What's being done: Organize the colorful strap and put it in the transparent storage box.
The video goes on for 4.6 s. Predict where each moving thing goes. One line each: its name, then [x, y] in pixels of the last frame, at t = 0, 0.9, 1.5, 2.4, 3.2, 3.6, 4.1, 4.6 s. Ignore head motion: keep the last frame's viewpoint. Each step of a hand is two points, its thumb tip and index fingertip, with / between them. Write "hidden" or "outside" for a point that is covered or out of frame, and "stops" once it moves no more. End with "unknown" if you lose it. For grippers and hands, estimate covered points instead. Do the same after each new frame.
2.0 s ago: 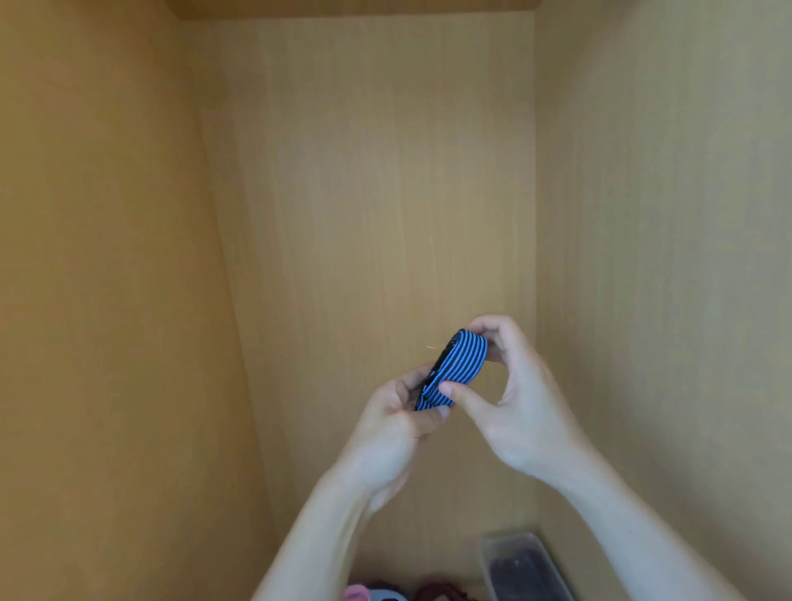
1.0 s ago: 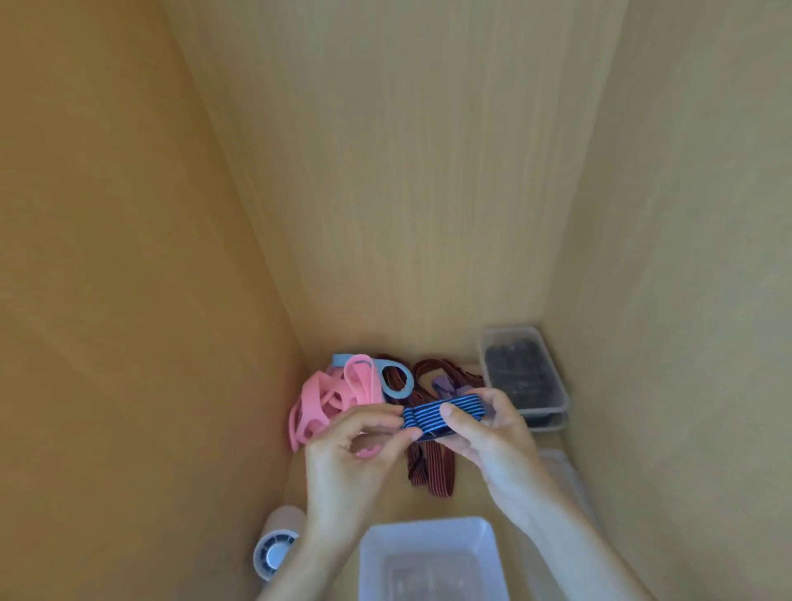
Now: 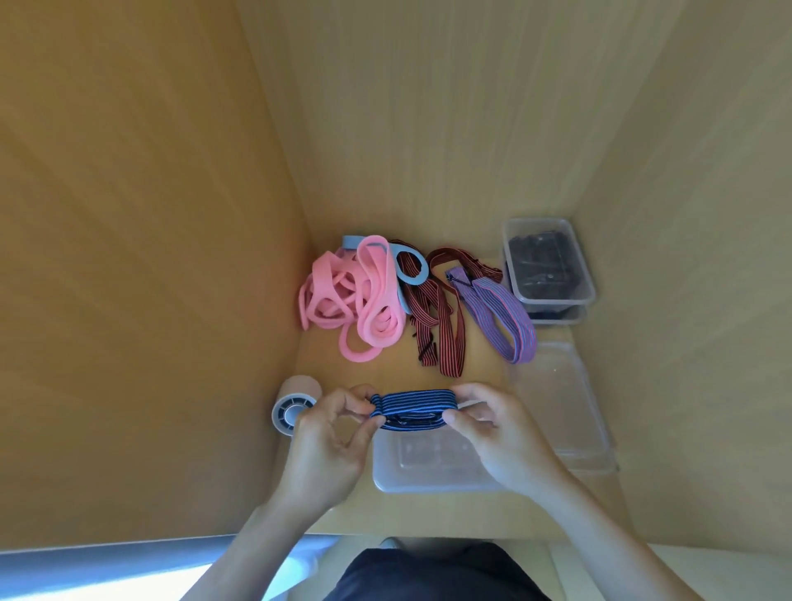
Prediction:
purple striped strap: [497, 315] [497, 315] [497, 315] [497, 315] [497, 315] [484, 289] [488, 304] [516, 246]
left hand: [373, 421]/[368, 419] [382, 442]/[386, 431] [381, 419]/[386, 413] [387, 414]/[390, 410] [397, 414]/[403, 386] [384, 400]/[394, 381] [375, 398]/[387, 381] [411, 361]/[423, 347]
right hand: [446, 414]/[439, 403] [445, 427]/[446, 404] [447, 420]/[441, 383] [452, 418]/[444, 363] [501, 365]/[499, 367] [497, 312]/[510, 312] [505, 352]/[515, 352] [513, 265]/[533, 276]

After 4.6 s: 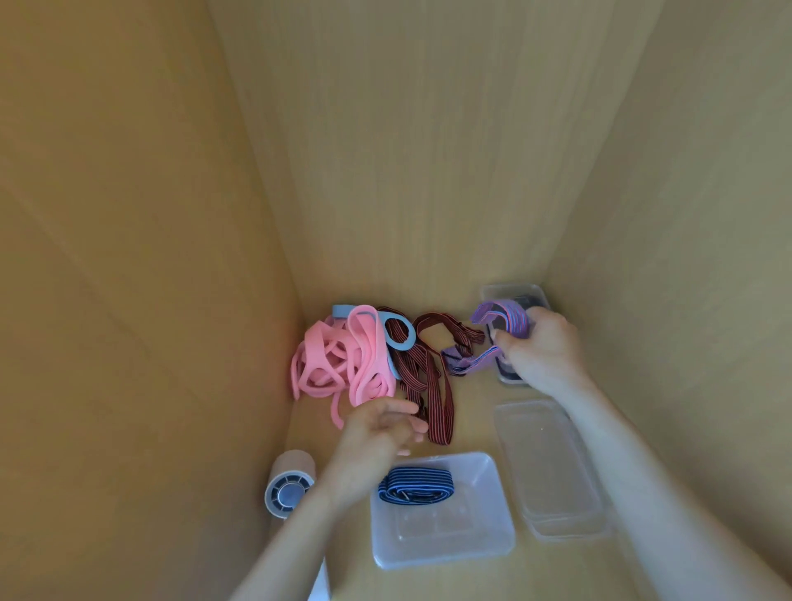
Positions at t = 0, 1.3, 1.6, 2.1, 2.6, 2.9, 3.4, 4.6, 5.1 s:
purple striped strap: [495, 327] [490, 362] [482, 325] [507, 219] [549, 44] outside outside outside outside
left hand: [406, 428]/[416, 413] [409, 291]/[425, 296] [436, 227]/[449, 232] [507, 82]/[516, 109] outside outside outside outside outside
right hand: [494, 331]/[512, 341] [513, 393]/[526, 377] [503, 386]/[520, 385] [560, 143]/[572, 139] outside outside outside outside outside

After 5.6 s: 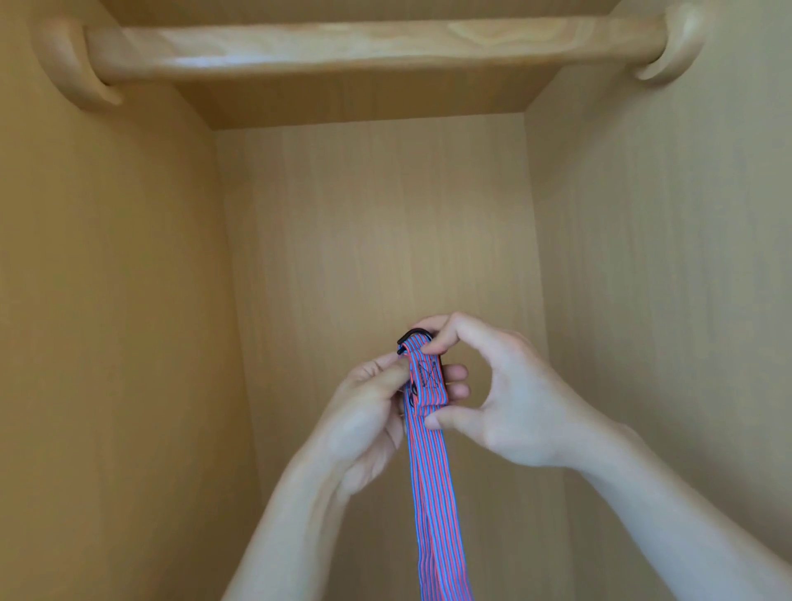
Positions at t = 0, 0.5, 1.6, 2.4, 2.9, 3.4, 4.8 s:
purple striped strap: [429, 436] [436, 426] [448, 433] [435, 422] [440, 417] [446, 413] [461, 346]
left hand: [423, 359]/[450, 355] [441, 387]/[451, 355] [473, 379]/[482, 389] [441, 364]/[466, 401] unknown
right hand: [438, 416]/[419, 377] [420, 389]/[410, 347] [453, 347]/[444, 326] [441, 356]/[442, 322] unknown

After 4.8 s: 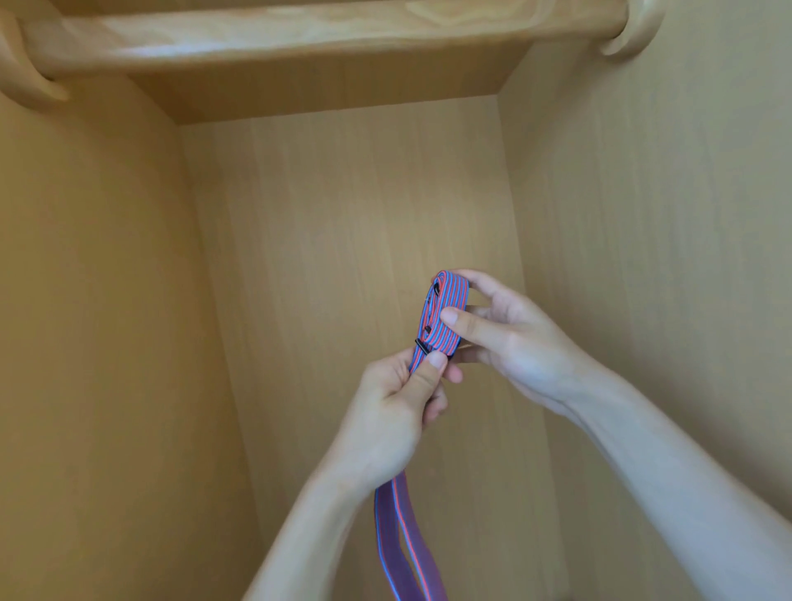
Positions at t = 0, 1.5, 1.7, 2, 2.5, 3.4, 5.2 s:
purple striped strap: [438, 332] [424, 404] [424, 406] [418, 414] [403, 378] [429, 373] hidden
left hand: [433, 350]/[453, 381] [437, 355]/[459, 349] [443, 350]/[453, 350] [425, 377]/[433, 364] [418, 403]/[423, 372] [443, 400]/[463, 369] unknown
right hand: [442, 314]/[430, 285] [429, 354]/[414, 314] [435, 361]/[412, 320] [439, 377]/[395, 339] [414, 372]/[397, 304] [422, 355]/[409, 313] unknown

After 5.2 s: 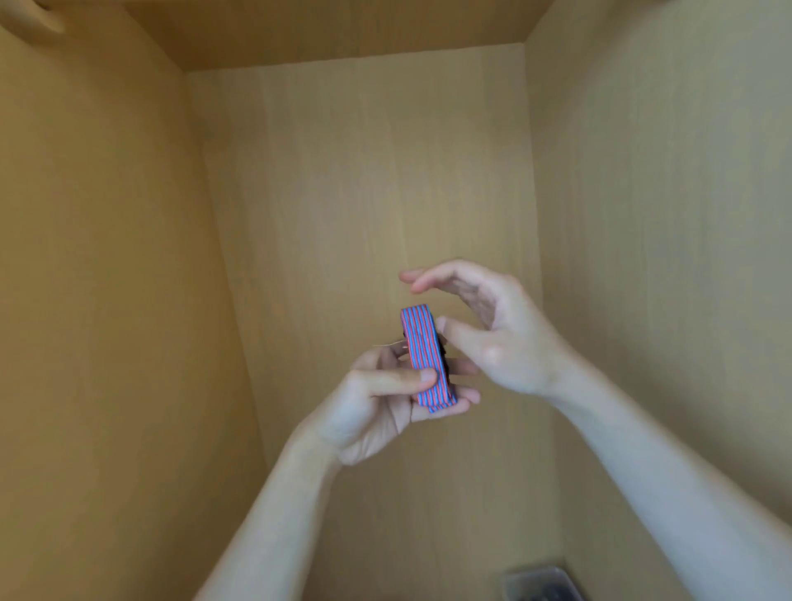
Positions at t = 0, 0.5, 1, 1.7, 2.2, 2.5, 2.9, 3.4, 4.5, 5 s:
purple striped strap: hidden [441, 411] outside outside outside outside outside outside outside outside

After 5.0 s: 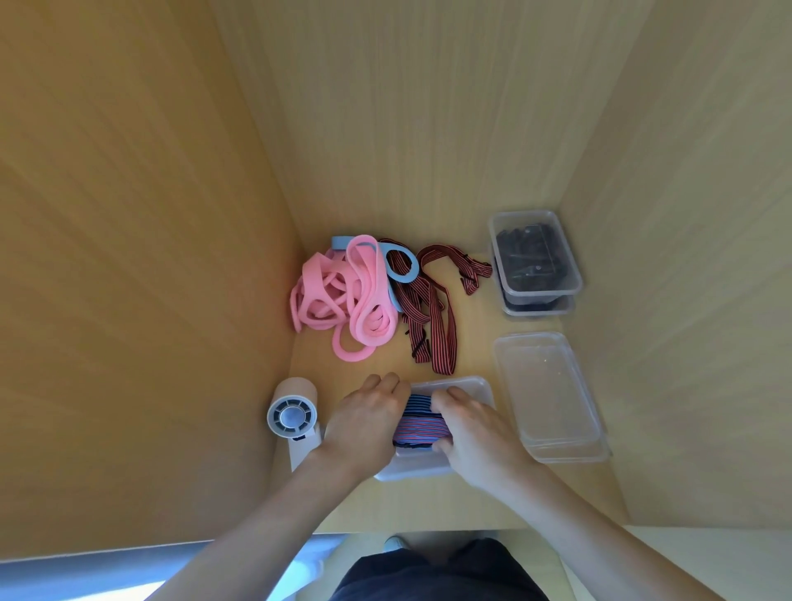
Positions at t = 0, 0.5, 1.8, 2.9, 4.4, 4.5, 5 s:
red and black striped strap: [442, 311] [442, 311] [460, 294] [463, 82] outside outside outside
left hand: [384, 424]/[402, 396] [393, 440]/[395, 397] [380, 402]/[390, 399] [478, 93]/[467, 28] outside outside [506, 94]/[538, 96]
right hand: [434, 440]/[434, 408] [437, 428]/[434, 396] [448, 314]/[459, 308] [512, 24]/[502, 45] outside unknown

